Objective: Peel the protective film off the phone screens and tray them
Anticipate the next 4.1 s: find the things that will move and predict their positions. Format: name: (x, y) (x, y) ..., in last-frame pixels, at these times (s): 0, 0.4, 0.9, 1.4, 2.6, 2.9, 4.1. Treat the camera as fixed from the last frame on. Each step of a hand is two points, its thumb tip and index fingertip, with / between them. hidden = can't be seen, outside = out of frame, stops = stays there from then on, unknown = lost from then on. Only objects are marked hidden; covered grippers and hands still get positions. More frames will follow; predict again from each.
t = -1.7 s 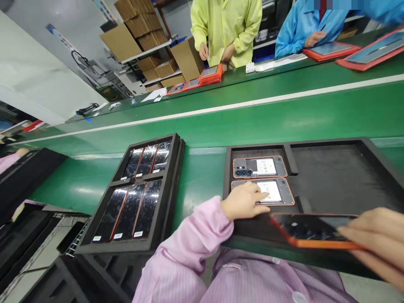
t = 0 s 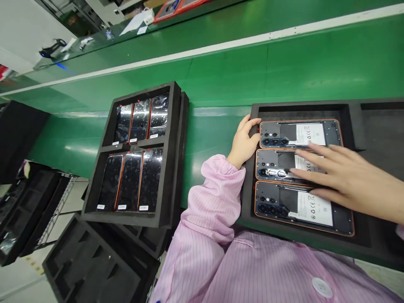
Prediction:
left hand: (255, 136)/(261, 122) (253, 137)/(261, 122) (253, 137)/(261, 125) (253, 137)/(258, 126) (257, 134)/(254, 126) (257, 135)/(255, 125) (256, 137)/(262, 126)
right hand: (317, 185)/(296, 172) (305, 184)/(287, 171) (368, 140)/(352, 127) (363, 146)/(352, 125) (358, 138)/(343, 128) (356, 139)/(342, 127) (295, 114)/(301, 116)

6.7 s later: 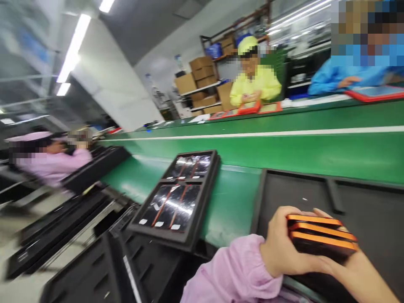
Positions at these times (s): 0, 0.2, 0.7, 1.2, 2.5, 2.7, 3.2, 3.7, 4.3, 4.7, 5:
orange-framed smartphone: (323, 243) (334, 262) (330, 288) (302, 231) (304, 229) (338, 221) (329, 262) (336, 276) (338, 281) (317, 236) (320, 240)
orange-framed smartphone: (323, 231) (331, 250) (321, 272) (300, 199) (324, 210) (340, 230) (331, 280) (337, 297) (343, 301) (309, 239) (312, 239)
orange-framed smartphone: (314, 221) (322, 239) (314, 259) (295, 193) (337, 219) (341, 247) (330, 301) outside outside (299, 243) (300, 241)
left hand: (354, 283)/(305, 217) (350, 289)/(314, 229) outside/(315, 244) (298, 207)/(297, 207) (303, 186)/(304, 190) (339, 249)/(320, 215) (324, 265)/(320, 248) (327, 272)/(319, 258) (324, 278)/(322, 262) (317, 238)/(321, 248) (316, 230)/(327, 236)
right hand: (307, 247)/(307, 216) (322, 247)/(323, 233) (320, 272)/(318, 251) (310, 244)/(304, 223) (315, 248)/(305, 249) (341, 225)/(345, 217) (344, 275)/(339, 255) (352, 288)/(345, 264) (346, 294)/(346, 273) (353, 224)/(330, 213) (309, 196)/(304, 189)

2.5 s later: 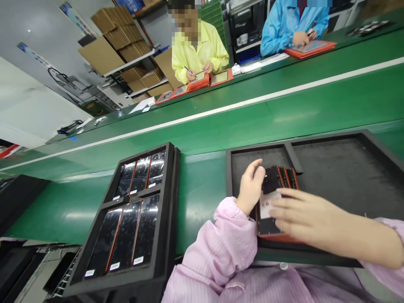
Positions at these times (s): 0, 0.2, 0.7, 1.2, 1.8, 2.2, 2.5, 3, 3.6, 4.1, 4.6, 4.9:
orange-framed smartphone: (270, 205) (301, 195) (301, 242) (308, 254) (308, 255) (283, 208) (286, 207) (282, 211) (283, 206) (285, 210) stops
orange-framed smartphone: (283, 178) (305, 201) (307, 257) (313, 271) (316, 270) (278, 212) (280, 208) (275, 212) (276, 208) (278, 211) stops
orange-framed smartphone: (293, 178) (309, 211) (312, 268) (317, 282) (323, 285) (272, 216) (274, 209) (268, 213) (268, 209) (269, 212) stops
left hand: (263, 163)/(264, 164) (305, 233)/(282, 193) (293, 245)/(287, 230) (296, 250)/(287, 236) (294, 251)/(290, 236) (282, 214)/(287, 220) (280, 201)/(289, 202) (257, 189)/(262, 172) (267, 187)/(262, 171) (269, 190)/(261, 170) (273, 199)/(263, 170) (273, 199)/(265, 169)
right hand: (283, 228)/(274, 231) (306, 213)/(307, 197) (318, 279)/(309, 250) (329, 293)/(317, 262) (322, 297)/(317, 268) (312, 196)/(289, 184) (269, 170)/(265, 162) (266, 179)/(260, 174) (269, 183)/(262, 175) (266, 182)/(263, 174) (271, 192)/(263, 175) (273, 194)/(261, 173)

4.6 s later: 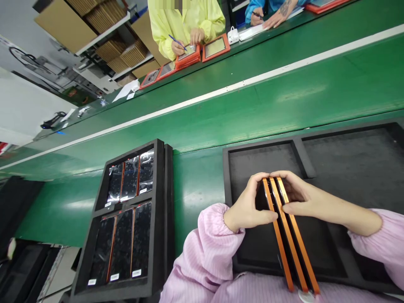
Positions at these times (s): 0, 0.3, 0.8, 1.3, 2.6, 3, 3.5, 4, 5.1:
orange-framed smartphone: (288, 233) (288, 233) (292, 232) hidden hidden hidden (254, 211) (287, 233) (294, 230)
orange-framed smartphone: (278, 233) (277, 231) (281, 221) (305, 244) (290, 217) (293, 216) (299, 170) (324, 262) (327, 262)
left hand: (281, 217)/(269, 176) (281, 217)/(270, 175) (287, 215)/(268, 194) (325, 298)/(308, 224) (280, 209)/(282, 193) (271, 206)/(271, 198) (241, 209)/(242, 194) (284, 234)/(274, 205) (281, 204)/(285, 200)
right hand: (278, 206)/(267, 180) (281, 210)/(265, 178) (274, 203)/(274, 165) (318, 222)/(308, 177) (305, 220)/(303, 219) (306, 192)/(301, 190) (305, 169)/(304, 166) (269, 220)/(268, 214) (321, 237)/(294, 244)

